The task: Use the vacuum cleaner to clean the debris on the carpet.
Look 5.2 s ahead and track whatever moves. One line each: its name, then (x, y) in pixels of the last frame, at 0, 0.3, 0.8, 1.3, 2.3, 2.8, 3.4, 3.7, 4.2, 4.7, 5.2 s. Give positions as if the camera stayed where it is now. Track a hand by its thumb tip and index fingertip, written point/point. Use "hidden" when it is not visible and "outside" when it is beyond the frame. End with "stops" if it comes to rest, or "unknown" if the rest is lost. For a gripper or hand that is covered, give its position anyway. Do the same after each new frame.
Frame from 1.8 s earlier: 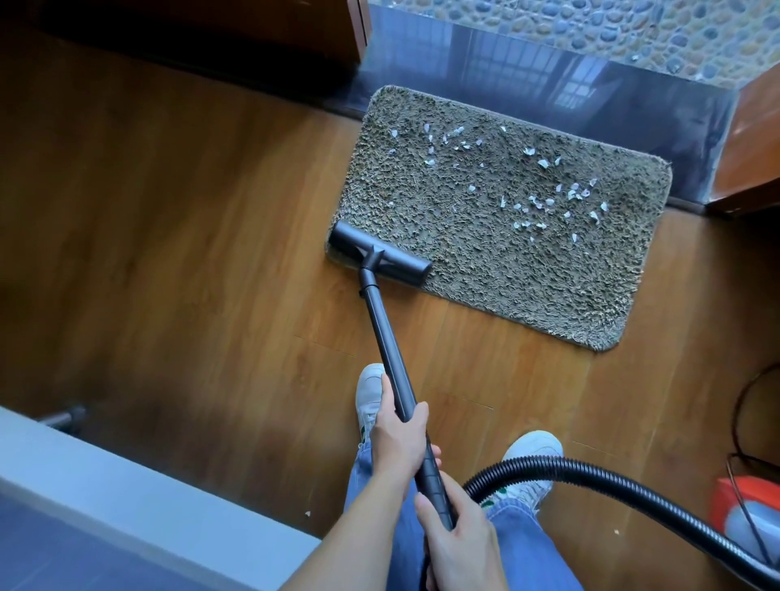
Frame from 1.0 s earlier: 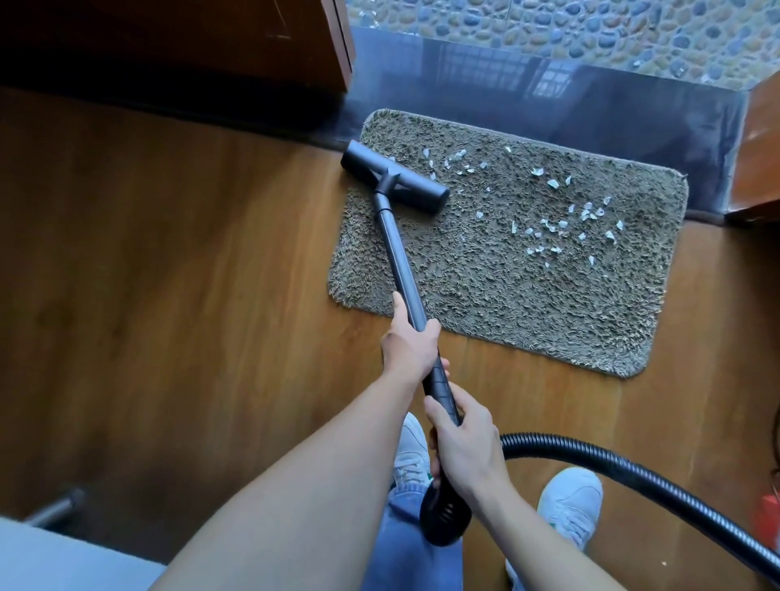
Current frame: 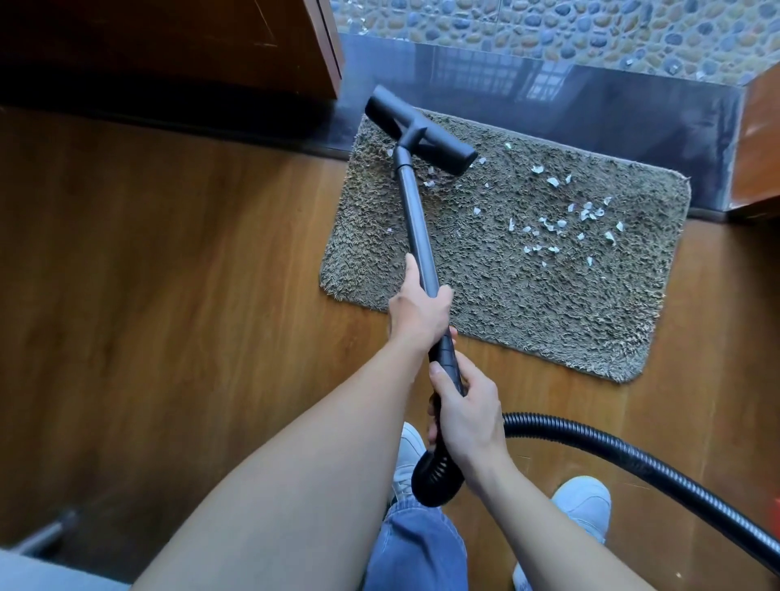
black vacuum wand with floor nozzle and hose: (422, 250) (412, 255) (393, 352) (422, 377) (422, 414) (391, 393) (400, 409) (432, 467) (432, 470) (435, 459) (427, 425)
gray-green shaggy mat: (508, 241) (508, 241) (502, 277) (506, 278) stops
left hand: (443, 286)/(406, 251) (435, 285)/(394, 253) (426, 394)/(381, 357) (453, 426)/(409, 385) (459, 464)/(408, 419) (425, 434)/(382, 396) (444, 449)/(392, 411) (475, 508)/(417, 466) (475, 511)/(420, 470) (473, 507)/(422, 464) (467, 482)/(416, 436)
right hand: (434, 367)/(425, 366) (427, 354)/(420, 362) (432, 489)/(420, 480) (459, 534)/(454, 491) (468, 587)/(456, 544) (431, 542)/(420, 534) (458, 564)/(443, 548) outside outside outside outside/(469, 565)

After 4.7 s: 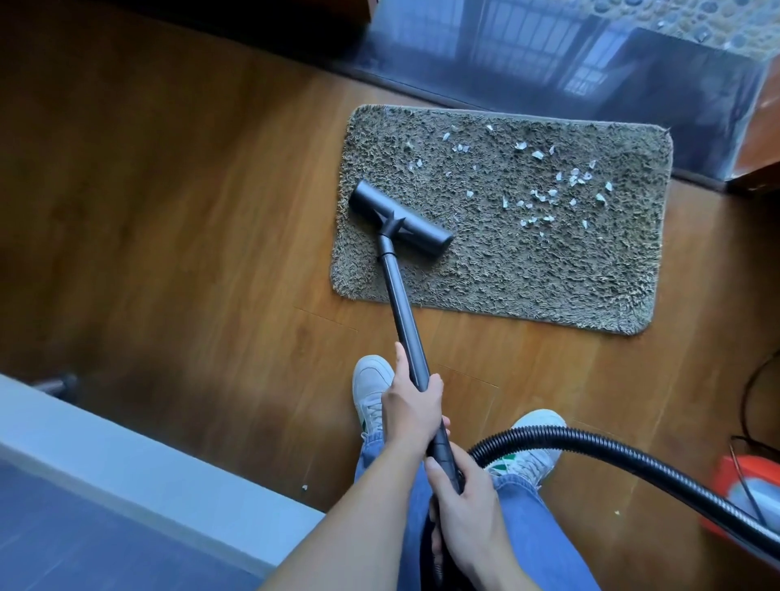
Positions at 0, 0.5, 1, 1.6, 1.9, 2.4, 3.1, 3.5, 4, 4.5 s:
black vacuum wand with floor nozzle and hose: (407, 329) (404, 294) (420, 233) (387, 265) (395, 240) (412, 197) (406, 237) (451, 234) (423, 206) (420, 187)
gray-green shaggy mat: (503, 217) (503, 217) (501, 206) (504, 191) (504, 191) (504, 191) (504, 191) (522, 188) (509, 191) (509, 191)
left hand: (434, 378)/(396, 343) (432, 351)/(394, 311) (436, 279)/(407, 245) (406, 314)/(375, 280) (415, 292)/(385, 259) (426, 247)/(398, 214) (430, 295)/(407, 265) (463, 296)/(438, 262) (424, 265)/(404, 223) (417, 237)/(402, 199)
right hand: (431, 461)/(422, 438) (423, 438)/(420, 401) (415, 342)/(407, 334) (385, 383)/(385, 360) (399, 354)/(391, 342) (404, 307)/(396, 302) (409, 338)/(402, 329) (441, 344)/(435, 335) (374, 312)/(382, 286) (374, 278)/(369, 268)

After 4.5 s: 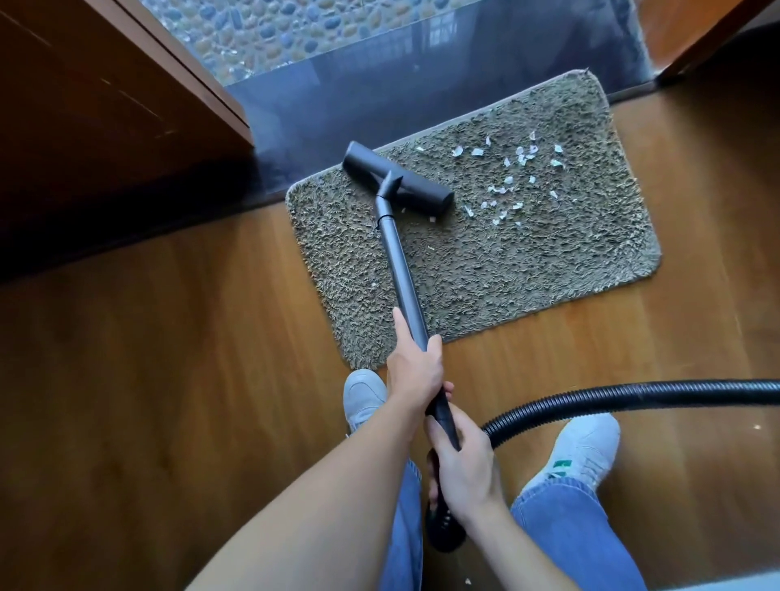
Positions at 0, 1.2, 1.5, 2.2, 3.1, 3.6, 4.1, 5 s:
black vacuum wand with floor nozzle and hose: (408, 296) (431, 285) (419, 251) (435, 347) (436, 300) (450, 382) (464, 322) (428, 325)
left hand: (434, 338)/(395, 307) (459, 326)/(417, 297) (447, 287)/(406, 260) (470, 391)/(424, 360) (465, 338)/(429, 309) (486, 431)/(440, 396) (484, 362)/(447, 326) (454, 360)/(415, 330)
right hand: (429, 418)/(420, 413) (462, 407)/(452, 406) (443, 360)/(437, 363) (483, 484)/(472, 453) (463, 420)/(457, 423) (497, 532)/(489, 493) (476, 443)/(467, 427) (447, 447)/(443, 456)

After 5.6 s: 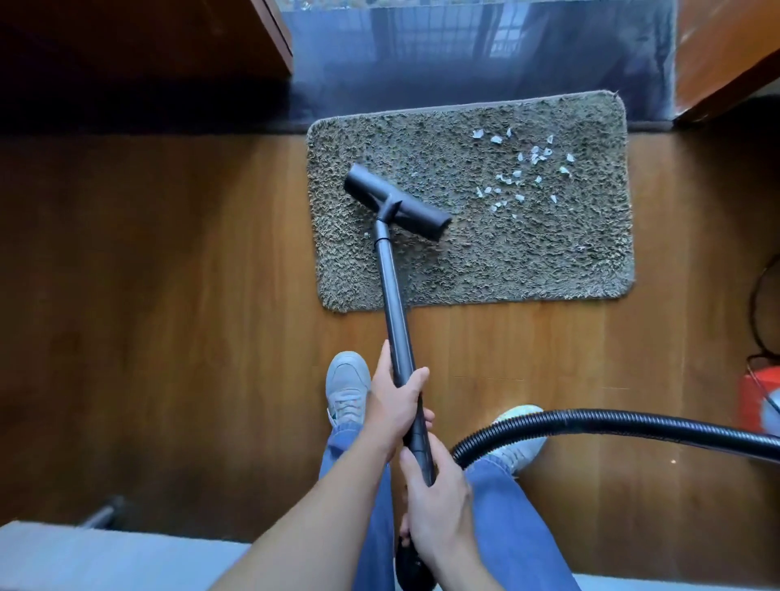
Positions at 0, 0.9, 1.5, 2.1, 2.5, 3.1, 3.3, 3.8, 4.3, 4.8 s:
black vacuum wand with floor nozzle and hose: (395, 319) (365, 336) (362, 369) (374, 343) (372, 325) (372, 343) (370, 333) (382, 306) (363, 347) (371, 301)
left hand: (425, 374)/(396, 341) (401, 385)/(364, 356) (398, 424)/(361, 391) (405, 390)/(370, 362) (403, 371)/(369, 346) (403, 393)/(367, 367) (402, 383)/(366, 357) (408, 349)/(373, 323) (390, 395)/(355, 369) (396, 342)/(364, 317)
right hand: (403, 452)/(397, 434) (384, 466)/(373, 456) (381, 509)/(373, 480) (391, 470)/(380, 462) (390, 450)/(379, 454) (396, 472)/(388, 458) (394, 460)/(383, 455) (394, 422)/(386, 440) (381, 476)/(374, 452) (382, 409)/(377, 421)

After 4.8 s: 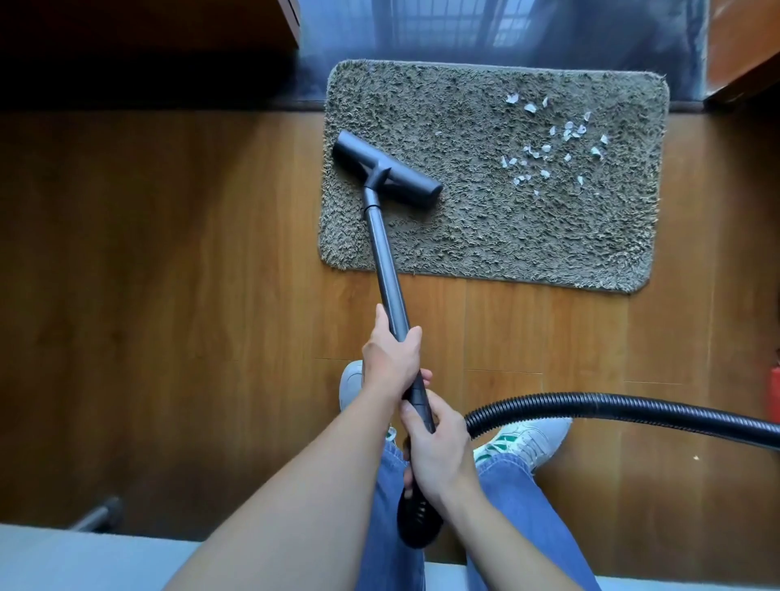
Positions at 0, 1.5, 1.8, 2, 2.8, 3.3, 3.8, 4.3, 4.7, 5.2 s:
black vacuum wand with floor nozzle and hose: (390, 285) (483, 290) (520, 260) (544, 243) (528, 283) (509, 277) (585, 252) (545, 263) (517, 264) (574, 244)
left hand: (416, 331)/(380, 304) (501, 345)/(467, 304) (522, 317)/(492, 277) (545, 299)/(516, 259) (531, 343)/(504, 299) (503, 337)/(485, 289) (571, 307)/(549, 260) (536, 317)/(520, 280) (509, 325)/(493, 284) (565, 302)/(545, 270)

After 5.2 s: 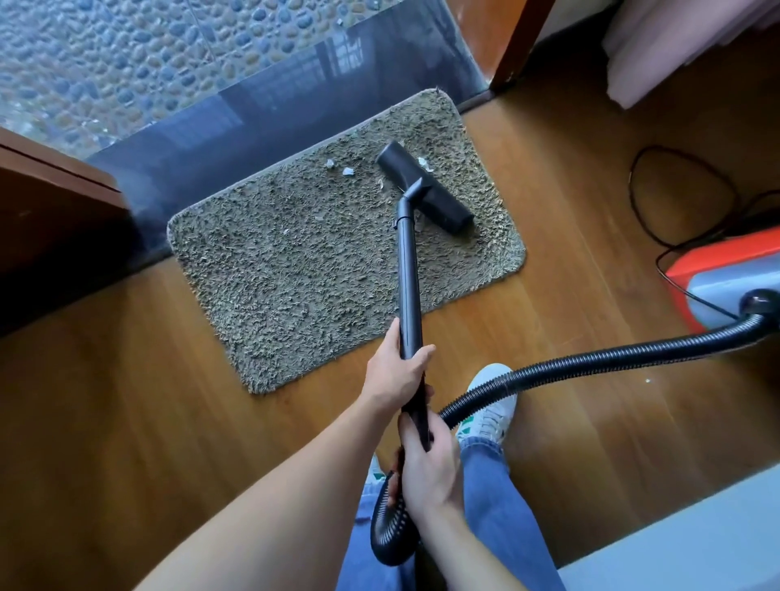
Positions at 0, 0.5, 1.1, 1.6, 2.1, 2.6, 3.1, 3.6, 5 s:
black vacuum wand with floor nozzle and hose: (409, 299) (432, 255) (408, 267) (366, 319) (390, 263) (404, 253) (407, 249) (404, 260) (342, 266)
left hand: (431, 348)/(409, 321) (452, 308)/(424, 275) (428, 314)/(408, 292) (391, 371)/(370, 339) (414, 306)/(386, 282) (428, 296)/(394, 270) (428, 291)/(393, 266) (424, 300)/(390, 273) (372, 305)/(345, 283)
right hand: (406, 413)/(395, 415) (430, 370)/(422, 367) (408, 372)/(400, 383) (370, 442)/(374, 416) (400, 369)/(391, 380) (422, 360)/(416, 370) (421, 354)/(412, 368) (413, 366)/(403, 387) (356, 370)/(350, 378)

